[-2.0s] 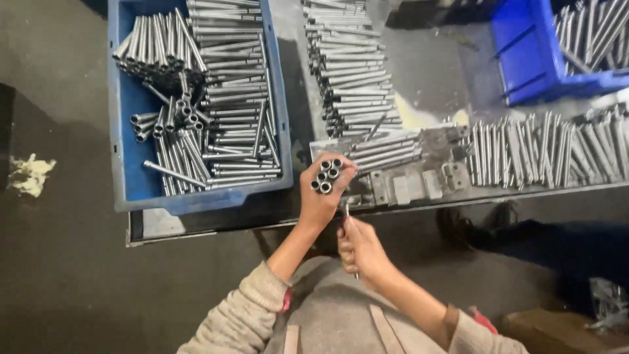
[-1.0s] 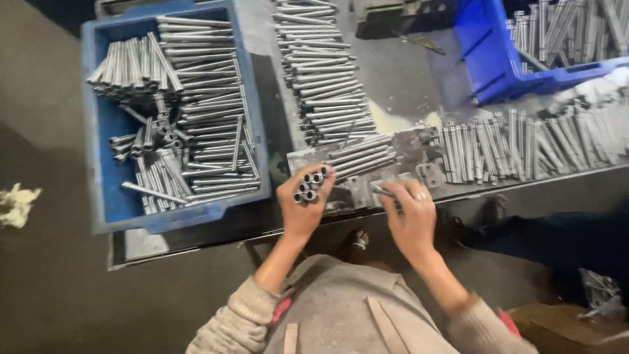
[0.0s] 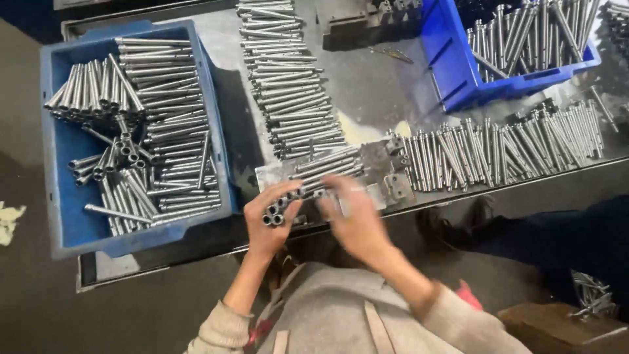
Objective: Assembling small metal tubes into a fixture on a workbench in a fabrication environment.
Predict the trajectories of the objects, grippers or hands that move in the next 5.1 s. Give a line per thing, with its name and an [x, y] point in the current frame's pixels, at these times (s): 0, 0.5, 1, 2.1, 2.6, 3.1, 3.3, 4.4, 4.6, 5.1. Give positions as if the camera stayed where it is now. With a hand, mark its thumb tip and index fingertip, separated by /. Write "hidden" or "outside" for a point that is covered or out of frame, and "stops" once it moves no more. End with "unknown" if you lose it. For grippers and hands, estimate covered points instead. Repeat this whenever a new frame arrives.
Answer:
small bundle of metal tubes: [279, 208] [257, 201] [259, 201] [264, 201] [251, 201] [252, 199] [253, 200] [265, 197] [262, 196] [256, 208]
shiny metal tube: [320, 197] [300, 259] [314, 259] hidden hidden hidden hidden hidden hidden hidden
shiny metal tube: hidden hidden hidden hidden [311, 221] [297, 261] [295, 252] [361, 209] [451, 163] hidden
left hand: [304, 194]/[300, 186] [277, 191]/[281, 186] [279, 189]/[280, 182] [283, 190]/[283, 174] [272, 186]/[281, 183] [271, 188]/[283, 189] [273, 188]/[285, 190] [286, 185]/[289, 175] [280, 185]/[285, 174] [274, 197]/[288, 179]
right hand: [338, 193]/[333, 181] [295, 240]/[294, 258] [307, 236]/[302, 253] [431, 157]/[459, 132] [304, 219]/[300, 236] [295, 233]/[291, 256] [296, 237]/[291, 258] [342, 217]/[345, 212] [423, 167]/[428, 159] [296, 206]/[290, 197]

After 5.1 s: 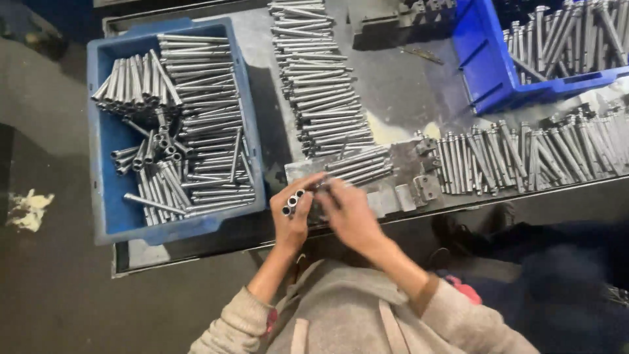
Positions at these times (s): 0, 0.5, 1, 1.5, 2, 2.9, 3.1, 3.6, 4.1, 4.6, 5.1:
small bundle of metal tubes: [293, 203] [296, 196] [301, 189] [299, 184] [295, 209] [291, 192] [294, 192] [303, 196] hidden hidden hidden
shiny metal tube: [324, 189] [323, 255] [322, 261] [333, 104] hidden hidden hidden hidden hidden hidden hidden
shiny metal tube: hidden hidden hidden hidden [317, 193] [324, 255] [385, 203] [428, 213] hidden hidden hidden
shiny metal tube: hidden hidden hidden hidden hidden hidden hidden hidden [353, 192] [324, 251] [321, 256]
left hand: [312, 192]/[323, 175] [287, 196]/[323, 183] [300, 186]/[326, 176] [299, 189]/[318, 166] [301, 199]/[324, 167] [291, 189]/[322, 175] [293, 193]/[326, 176] [293, 190]/[318, 169] [303, 206]/[333, 167] [287, 191]/[319, 172] [288, 190]/[324, 175]
right hand: [326, 202]/[320, 193] [322, 232]/[314, 251] [312, 239]/[313, 261] [331, 113]/[324, 105] [319, 202]/[318, 193] [328, 255]/[320, 254] [374, 209]/[373, 204] [412, 214]/[411, 211] [357, 194]/[356, 181] [319, 228]/[320, 248] [320, 231]/[310, 248]

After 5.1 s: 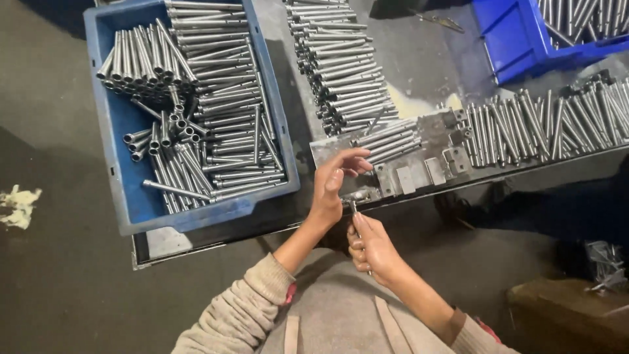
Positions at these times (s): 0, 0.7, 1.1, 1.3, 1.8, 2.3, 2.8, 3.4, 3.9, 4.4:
shiny metal tube: [361, 236] [378, 232] [375, 227] [374, 221] [372, 228] [424, 292] hidden hidden hidden hidden
shiny metal tube: hidden hidden hidden hidden hidden [341, 184] [343, 187] [387, 198] [374, 224] [369, 235]
left hand: [338, 169]/[368, 152] [337, 167]/[367, 158] [334, 165]/[366, 163] [334, 164]/[366, 163] [333, 167]/[364, 167] [328, 161]/[361, 164] [333, 164]/[363, 167] [336, 198]/[374, 151] [332, 177]/[371, 156] [341, 177]/[369, 163]
right hand: [357, 211]/[349, 229] [373, 206]/[367, 226] [372, 213]/[364, 232] [372, 211]/[365, 229] [370, 227]/[369, 248] [427, 289]/[423, 294] [402, 213]/[404, 210] [381, 208]/[368, 211] [370, 223]/[360, 237] [376, 238]/[365, 225]

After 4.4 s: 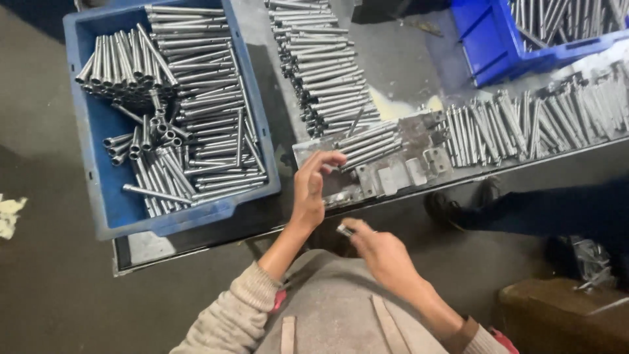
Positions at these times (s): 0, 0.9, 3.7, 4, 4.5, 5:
large bundle of metal tubes: hidden hidden outside [209, 1] [310, 161] [314, 160]
left hand: [316, 173]/[347, 160] [322, 172]/[344, 159] [323, 166]/[328, 170] [304, 162]/[262, 133] [347, 190]/[302, 122] [336, 169]/[323, 136]
right hand: [357, 235]/[347, 223] [481, 124]/[521, 97] [43, 0]/outside [188, 24]/[183, 1] [309, 197]/[302, 133] [338, 177]/[338, 169]

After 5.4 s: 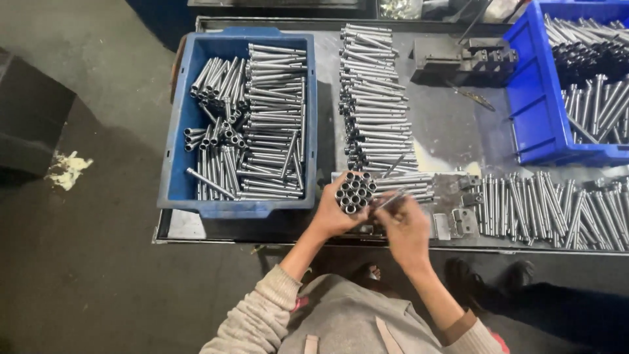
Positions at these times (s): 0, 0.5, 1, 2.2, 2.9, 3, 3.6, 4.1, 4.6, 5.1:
large bundle of metal tubes: [355, 192] [349, 194] [348, 195] [346, 198] [341, 193] [344, 192] [344, 193] [343, 196] [353, 194] [350, 197]
shiny metal tube: [389, 201] [360, 265] [358, 269] [441, 267] hidden hidden hidden hidden hidden hidden
shiny metal tube: hidden hidden hidden hidden [399, 204] [406, 218] [356, 257] [377, 260] [430, 222] [439, 264]
left hand: [368, 208]/[369, 178] [365, 208]/[361, 182] [364, 211]/[361, 185] [373, 211]/[357, 189] [367, 203]/[356, 182] [371, 203]/[360, 183] [367, 204]/[361, 186] [368, 203]/[361, 191] [379, 204]/[370, 191] [373, 203]/[365, 191]
right hand: [377, 211]/[382, 195] [360, 241]/[353, 259] [358, 245]/[348, 259] [417, 269]/[413, 265] [390, 205]/[390, 209] [404, 220]/[392, 225] [356, 256]/[350, 269] [382, 264]/[376, 255] [406, 223]/[408, 222] [415, 268]/[415, 271]

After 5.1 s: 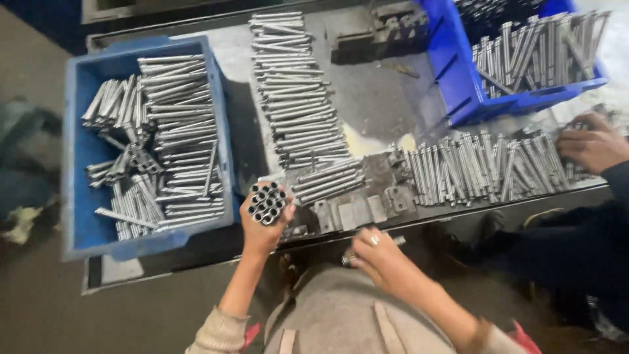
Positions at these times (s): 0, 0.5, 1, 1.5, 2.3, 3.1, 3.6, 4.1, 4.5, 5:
shiny metal tube: hidden hidden [297, 196] [301, 268] [358, 218] hidden hidden hidden hidden hidden
shiny metal tube: hidden hidden hidden hidden hidden hidden [301, 202] [301, 271] [275, 283] [357, 214]
left hand: [292, 204]/[282, 194] [299, 211]/[289, 197] [289, 206]/[280, 194] [286, 215]/[277, 199] [291, 209]/[284, 197] [298, 208]/[289, 200] [302, 216]/[285, 195] [291, 219]/[285, 206] [284, 214]/[279, 202] [295, 211]/[284, 199]
right hand: [351, 259]/[353, 261] [369, 200]/[361, 171] [298, 217]/[293, 199] [298, 247]/[289, 264] [342, 223]/[344, 222] [455, 156]/[491, 138] [303, 215]/[292, 201] [299, 245]/[290, 263] [270, 284]/[272, 293] [336, 219]/[341, 218]

